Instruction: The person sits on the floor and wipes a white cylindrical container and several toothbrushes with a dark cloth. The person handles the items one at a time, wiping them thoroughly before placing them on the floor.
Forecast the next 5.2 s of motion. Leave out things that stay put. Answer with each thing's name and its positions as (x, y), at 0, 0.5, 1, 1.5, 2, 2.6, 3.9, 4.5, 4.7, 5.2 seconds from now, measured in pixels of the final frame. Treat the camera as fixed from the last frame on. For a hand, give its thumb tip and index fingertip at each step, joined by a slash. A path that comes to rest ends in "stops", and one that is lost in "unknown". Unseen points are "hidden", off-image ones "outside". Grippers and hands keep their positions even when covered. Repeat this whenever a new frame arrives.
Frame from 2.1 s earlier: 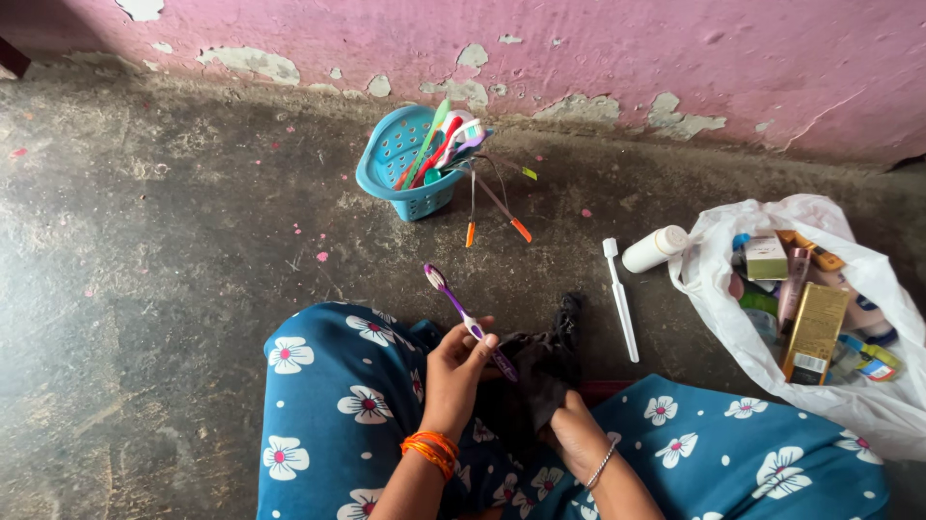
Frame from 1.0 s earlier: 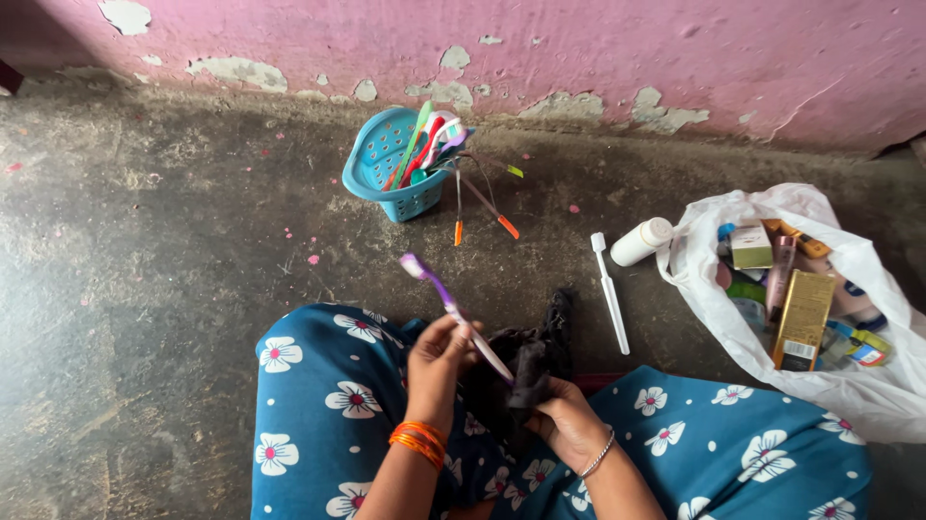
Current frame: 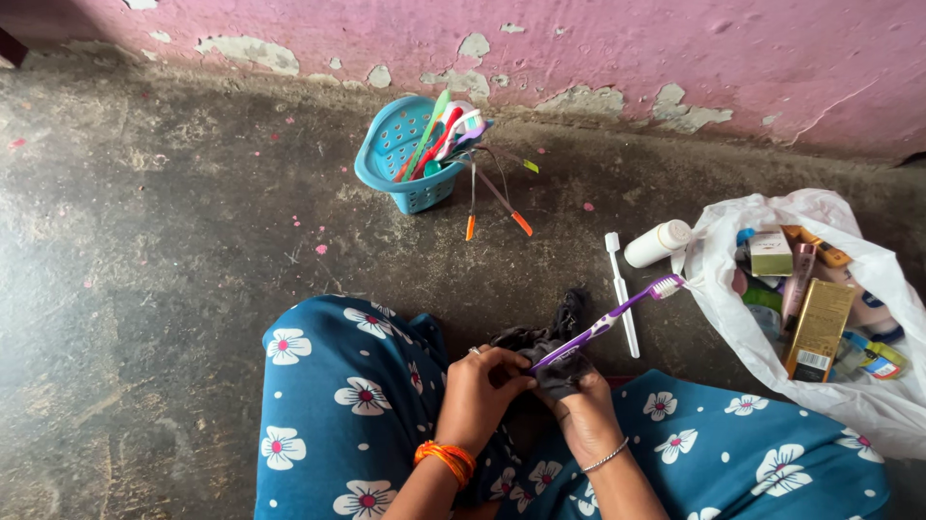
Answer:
purple and white toothbrush: (600, 326) (586, 313) (591, 336) (588, 347) (585, 337) (583, 352) (564, 361) (561, 349) stops
dark cloth: (551, 361) (550, 357) (558, 356) (555, 358) (552, 352) (584, 342) (595, 354) (589, 350) (583, 353) (559, 350)
right hand: (546, 376)/(546, 355) (552, 365)/(548, 351) (577, 357)/(577, 348) (574, 367)/(573, 354) (574, 354)/(569, 344) (625, 340)/(624, 334) (631, 347)/(624, 338) (612, 343)/(608, 334) (605, 344)/(602, 334) (568, 350)/(562, 344)

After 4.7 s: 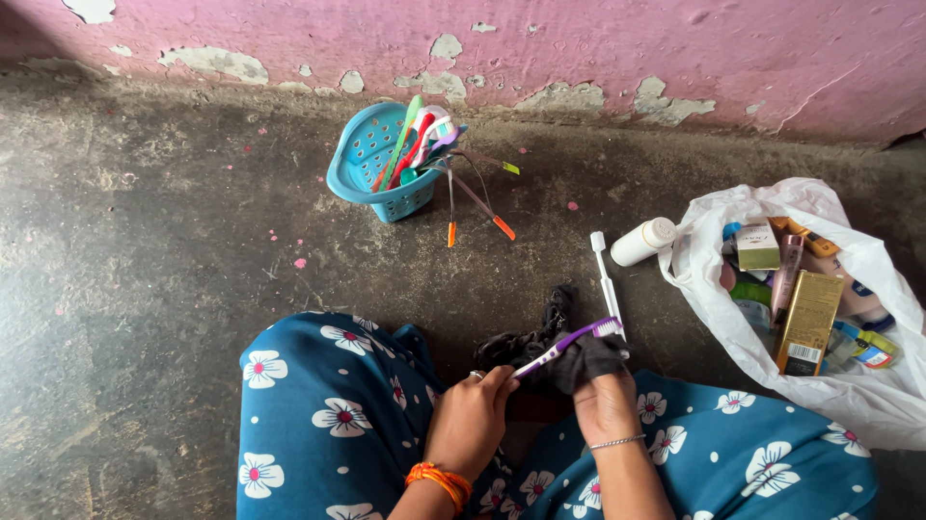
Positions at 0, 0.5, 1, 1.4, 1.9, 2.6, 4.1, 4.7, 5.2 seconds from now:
purple and white toothbrush: (550, 355) (544, 360) (561, 374) (556, 354) (560, 329) (484, 341) (582, 299) (594, 287) (588, 289)
dark cloth: (574, 360) (550, 357) (570, 356) (536, 362) (533, 361) (528, 351) (484, 367) (491, 363) (491, 374)
left hand: (514, 379)/(510, 375) (514, 381)/(505, 382) (522, 398)/(515, 403) (516, 387)/(503, 393) (514, 379)/(500, 383) (504, 360)/(486, 354) (596, 308)/(581, 304) (610, 298)/(580, 270) (580, 276)/(560, 265)
right hand: (597, 349)/(594, 339) (559, 358)/(553, 351) (596, 350)/(599, 339) (544, 375)/(537, 366) (532, 374)/(524, 369) (505, 400)/(499, 364) (524, 375)/(513, 371) (527, 384)/(518, 376) (523, 364)/(518, 348)

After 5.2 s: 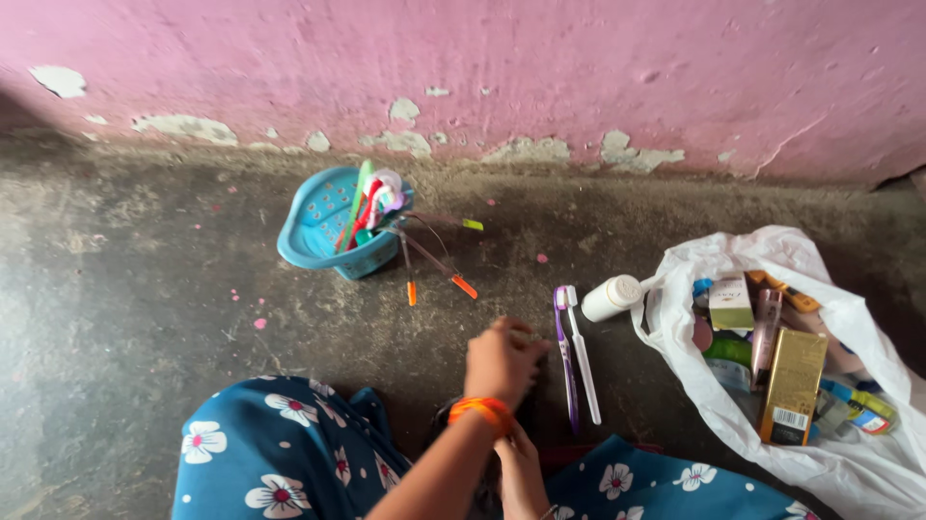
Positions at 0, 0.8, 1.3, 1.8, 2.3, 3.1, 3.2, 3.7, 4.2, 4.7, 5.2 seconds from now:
pink and white toothbrush: (373, 218) (358, 219) (352, 214) (340, 251) (446, 385) (419, 388) (421, 389) (450, 404) (533, 390) (563, 396) (541, 397)
dark cloth: (466, 441) (490, 423) (499, 426) (487, 428) (503, 427) (485, 429) (490, 430) (487, 436) (504, 444) (484, 424) (480, 429)
left hand: (546, 343)/(527, 330) (372, 223)/(351, 221) (361, 214)/(351, 213) (357, 263)/(360, 270) (452, 389)/(449, 390) (425, 398)/(429, 380) (425, 396)/(430, 379) (450, 414)/(454, 397) (512, 426)/(498, 411) (467, 431)/(461, 425) (488, 479)/(485, 471)
right hand: (498, 430)/(496, 411) (535, 410)/(508, 398) (547, 420)/(520, 420) (534, 414)/(510, 399) (494, 450)/(485, 434) (501, 440)/(487, 436) (507, 435)/(501, 428) (521, 446)/(534, 423) (542, 440)/(538, 419) (553, 431)/(543, 408) (521, 437)/(518, 426)

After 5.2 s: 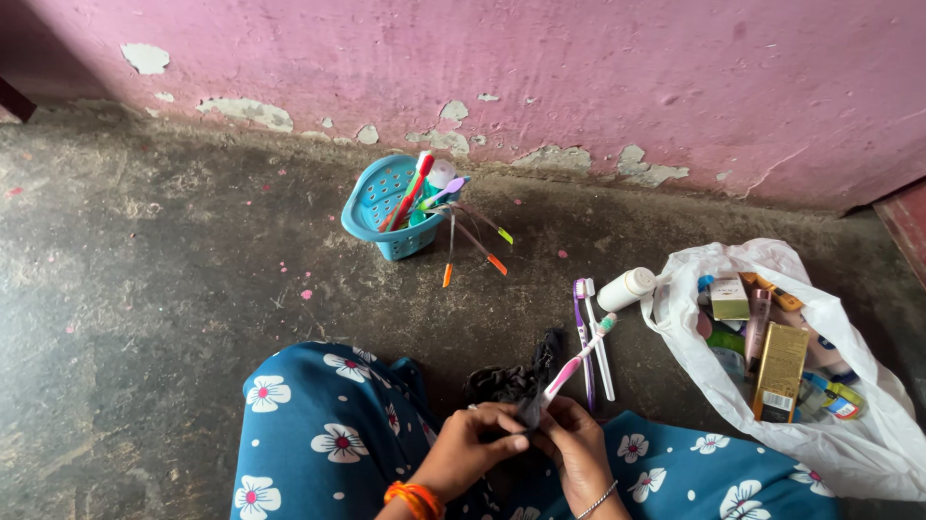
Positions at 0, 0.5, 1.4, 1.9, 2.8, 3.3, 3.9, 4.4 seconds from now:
pink and white toothbrush: (563, 377) (525, 374) (481, 376) (476, 387) (512, 394) (483, 399) (475, 405) (499, 403)
dark cloth: (517, 396) (508, 397) (507, 395) (509, 396) (492, 386) (505, 390) (496, 384) (511, 391)
left hand: (523, 440)/(519, 435) (516, 425)/(513, 410) (495, 396)/(484, 371) (469, 369)/(477, 364) (452, 378)/(461, 353) (477, 381)/(489, 387) (460, 370)/(473, 362) (492, 392)/(500, 375)
right hand: (544, 412)/(540, 404) (527, 411)/(521, 402) (506, 439)/(506, 419) (510, 435)/(502, 417) (510, 437)/(507, 410) (495, 452)/(489, 419) (495, 453)/(486, 426) (510, 444)/(513, 425)

